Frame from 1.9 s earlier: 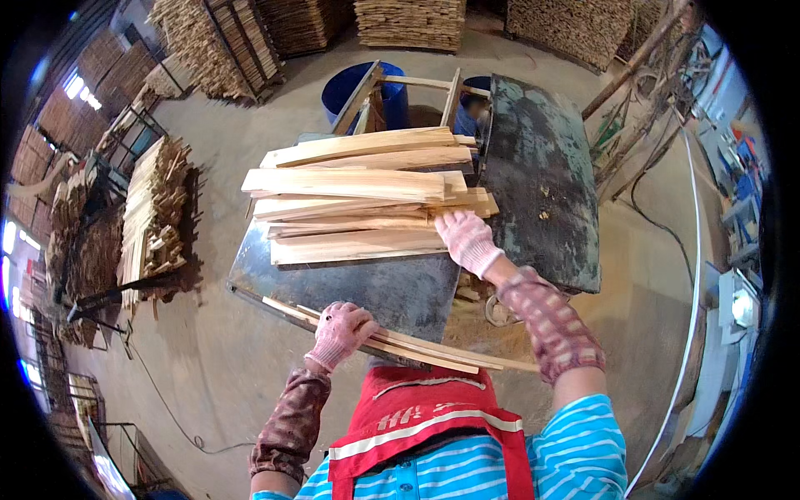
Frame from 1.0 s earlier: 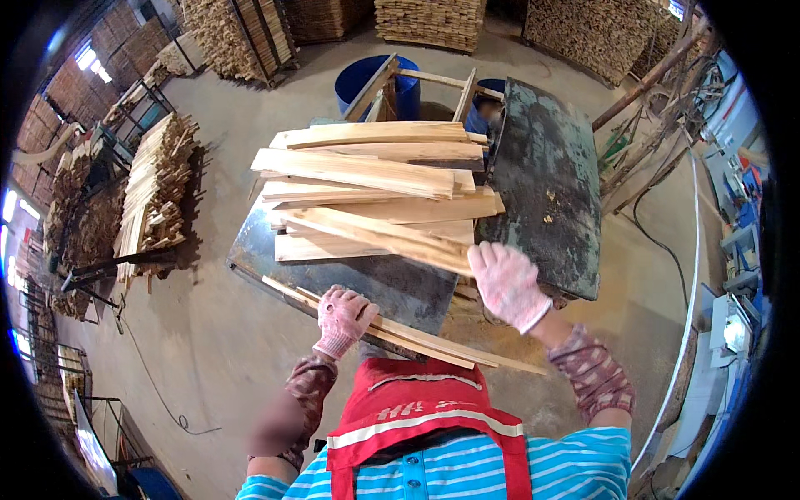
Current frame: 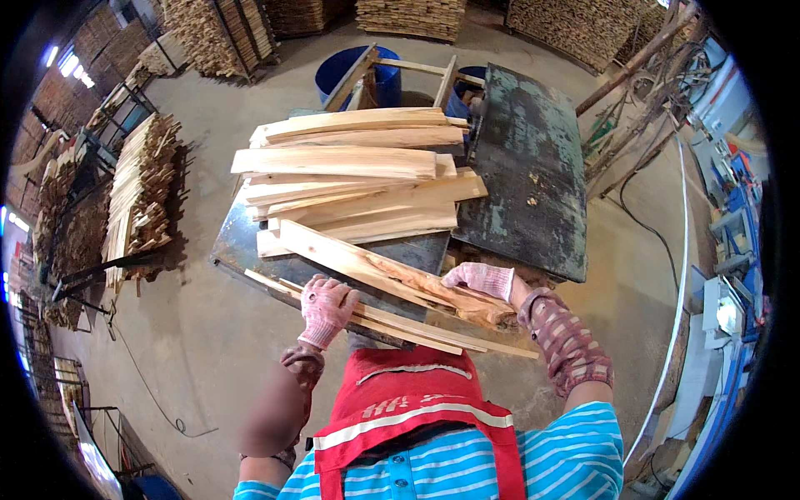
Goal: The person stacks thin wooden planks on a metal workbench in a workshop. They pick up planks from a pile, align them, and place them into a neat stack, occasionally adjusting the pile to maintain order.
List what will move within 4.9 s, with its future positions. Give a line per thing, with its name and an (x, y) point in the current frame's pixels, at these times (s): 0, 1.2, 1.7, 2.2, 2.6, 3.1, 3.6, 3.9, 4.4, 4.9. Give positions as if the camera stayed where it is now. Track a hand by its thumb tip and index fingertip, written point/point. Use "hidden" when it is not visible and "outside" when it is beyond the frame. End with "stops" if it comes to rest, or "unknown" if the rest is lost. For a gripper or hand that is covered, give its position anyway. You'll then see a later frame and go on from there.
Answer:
wooden plank with dark rough grain: (398, 278) (395, 309) (395, 309) hidden hidden hidden hidden hidden hidden hidden
broad pale wooden plank: (334, 161) (333, 160) (345, 218) (362, 260) (358, 288) (362, 294) hidden hidden hidden hidden
pale wooden plank with small knots: hidden hidden (354, 175) (354, 175) (354, 175) (353, 192) (377, 279) (382, 288) (378, 298) hidden
smooth pale wooden plank: hidden hidden hidden hidden hidden hidden (347, 181) (347, 181) (341, 177) (376, 242)
left hand: (356, 294)/(349, 296) (343, 290)/(343, 281) (350, 289)/(344, 288) (347, 285)/(337, 256) (347, 288)/(348, 274) (356, 286)/(350, 283) (346, 279)/(341, 255) (349, 277)/(347, 264) (355, 275)/(347, 275) (349, 272)/(341, 261)
right hand: (446, 283)/(439, 287) (418, 192)/(416, 157) (431, 289)/(434, 242) (444, 309)/(450, 303) (446, 311)/(446, 306) (439, 200)/(435, 193) (476, 303)/(465, 298) (472, 292)/(475, 287) (432, 176)/(431, 169) (471, 286)/(465, 283)

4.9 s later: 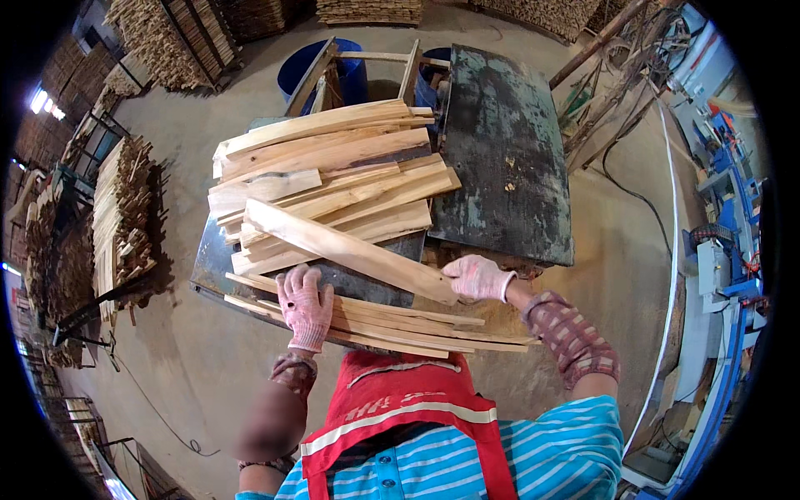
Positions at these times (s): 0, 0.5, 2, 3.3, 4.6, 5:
smooth pale wooden plank: (350, 251) (353, 295) hidden hidden hidden hidden
short pale wooden plank: (264, 189) (264, 189) (383, 278) hidden hidden hidden
wooden plank with black edge: (328, 156) (328, 156) (328, 156) (348, 247) (345, 283) hidden
left hand: (327, 285)/(318, 275) (331, 290)/(326, 280) (332, 274)/(327, 256) (343, 286)/(345, 280) (383, 298)/(376, 284) (391, 302)/(381, 289)
right hand: (453, 284)/(448, 282) (378, 236)/(379, 219) (431, 291)/(436, 272) (458, 290)/(452, 279) (420, 300)/(427, 289) (382, 194)/(379, 181)

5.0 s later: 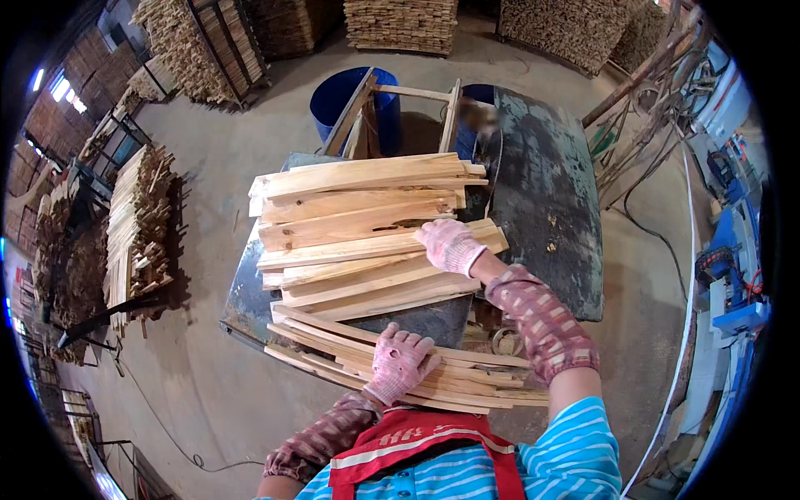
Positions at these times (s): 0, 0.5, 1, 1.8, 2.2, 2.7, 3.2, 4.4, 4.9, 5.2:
pinkish wooden plank: (350, 250) (360, 247) (425, 309) (414, 343) hidden hidden hidden hidden hidden hidden
yellowish knotted wooden plank: hidden hidden (395, 259) (369, 263) (447, 304) (461, 338) hidden hidden hidden hidden
light wooden plank: hidden hidden hidden hidden hidden hidden hidden hidden (402, 257) (417, 270)
left hand: (438, 360)/(428, 347) (436, 344)/(425, 347) (426, 338)/(415, 311) (428, 336)/(420, 335) (424, 329)/(415, 320) (421, 331)/(418, 321) (426, 331)/(423, 329) (420, 327)/(415, 318) stops
right hand: (432, 250)/(429, 236) (440, 237)/(445, 231) (509, 314)/(506, 315) (452, 261)/(446, 237) (514, 333)/(510, 325) (502, 306)/(496, 289) (490, 256)/(477, 229) (460, 301)/(459, 260) (490, 252)/(496, 215) (505, 270)/(508, 241)

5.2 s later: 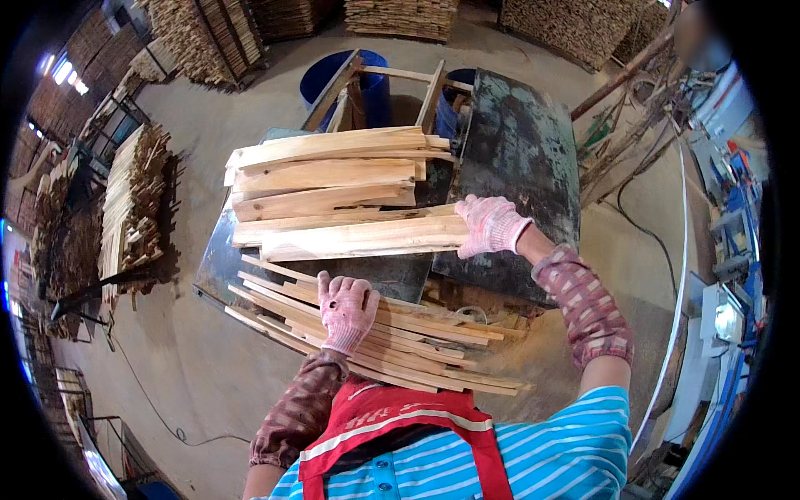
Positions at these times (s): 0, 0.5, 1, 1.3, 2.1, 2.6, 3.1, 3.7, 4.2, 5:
long yellowish wooden plank: (362, 229) (362, 229) (362, 229) (362, 229) (362, 229) (362, 229) (362, 229) (362, 229) (358, 231) (388, 240)
light wooden plank: (365, 237) (354, 269) (343, 290) hidden hidden hidden hidden hidden hidden hidden
pale tapered wooden plank: hidden (328, 229) (380, 260) (359, 286) hidden hidden hidden hidden hidden hidden
reddish wooden plank with dark knot: (322, 201) (322, 201) (322, 201) (322, 201) (363, 249) (384, 278) hidden hidden hidden hidden
reddish brown wooden plank: hidden hidden hidden hidden (320, 205) (320, 205) (319, 206) (402, 260) (414, 292) hidden
left hand: (373, 292)/(365, 291) (372, 293)/(363, 290) (371, 288)/(362, 284) (368, 290)/(356, 280) (383, 288)/(372, 288) (378, 279)/(379, 267) (389, 285)/(386, 281) (380, 273)/(371, 253) (384, 275)/(380, 273) (379, 272)/(374, 271)
right hand: (460, 243)/(465, 214) (439, 297)/(432, 268) (442, 260)/(446, 262) (422, 294)/(426, 295) (447, 290)/(453, 257) (469, 309)/(480, 295) (339, 207)/(332, 191) (448, 261)/(453, 261) (435, 234)/(433, 207) (450, 247)/(444, 266)

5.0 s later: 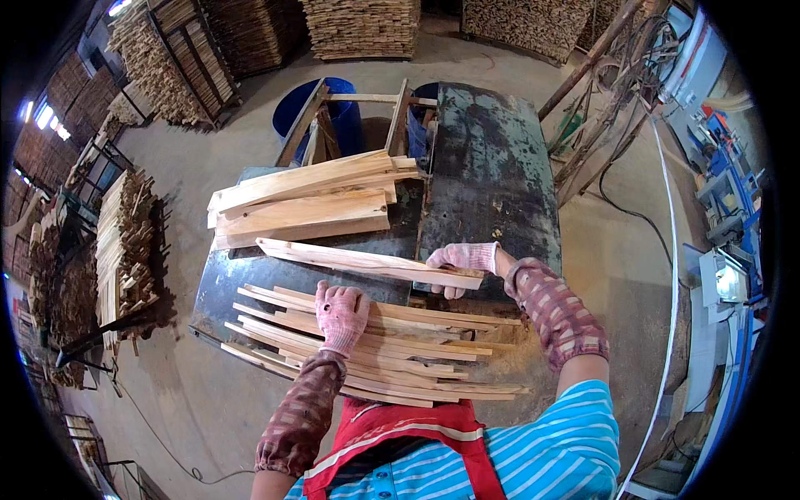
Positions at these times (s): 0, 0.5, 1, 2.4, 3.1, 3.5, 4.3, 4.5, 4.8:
long yellowish wooden plank: (369, 264) (372, 271) (367, 293) hidden hidden hidden hidden hidden hidden
wide golden wooden plank: (302, 212) (302, 212) (302, 212) (393, 293) hidden hidden hidden hidden hidden
smooth golden wooden plank: hidden hidden hidden (299, 177) (313, 224) (350, 249) (364, 264) hidden hidden
tan wooden plank: hidden hidden hidden hidden hidden hidden (318, 176) (312, 191) (337, 246)
left hand: (364, 296)/(359, 296) (367, 292)/(357, 293) (368, 292)/(366, 285) (373, 289)/(369, 284) (379, 291)/(373, 290) (371, 283)/(363, 283) (389, 277)/(385, 277) (390, 277)/(387, 282) (390, 274)/(380, 285)
right hand: (430, 264)/(428, 282) (440, 286)/(430, 281) (430, 287)/(424, 278) (420, 257)/(422, 240) (382, 255)/(382, 215) (424, 266)/(421, 255) (375, 197)/(373, 167) (384, 197)/(376, 170) (419, 255)/(411, 226)

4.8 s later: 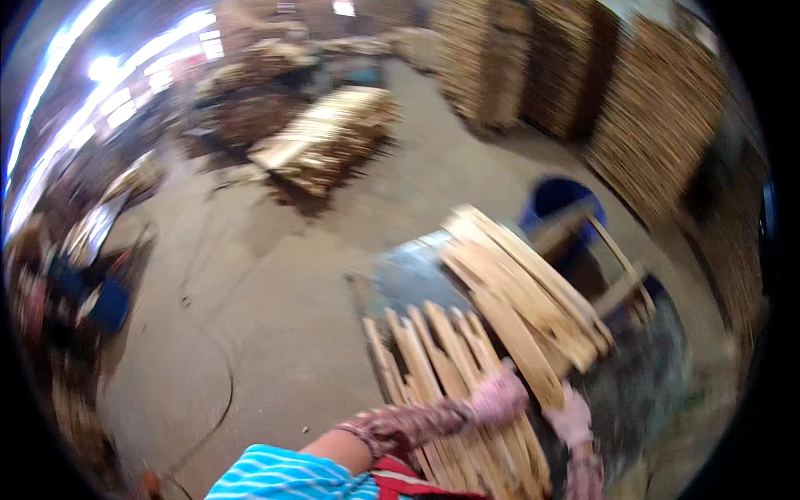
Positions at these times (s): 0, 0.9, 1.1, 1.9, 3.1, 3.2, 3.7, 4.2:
tan wooden plank: (519, 344) (534, 391) (529, 397) hidden hidden hidden hidden hidden
wooden plank with orange knot: (525, 300) (525, 300) (525, 300) (544, 371) hidden hidden hidden hidden
cream wooden plank: hidden (570, 278) (570, 278) (570, 278) (528, 261) (532, 262) (570, 337) (564, 370)
left hand: (526, 402)/(512, 400) (524, 395)/(542, 378) (523, 396)/(534, 382) (531, 398)/(526, 395) (543, 403)/(537, 399) (540, 401)/(533, 398) (533, 390)/(525, 388) (531, 389)/(543, 370)
right hand: (554, 410)/(572, 386) (557, 443)/(557, 437) (558, 421)/(562, 420) (561, 405)/(553, 407) (571, 321)/(586, 296) (573, 318)/(586, 294) (579, 377)/(576, 375) (567, 404)/(565, 401)

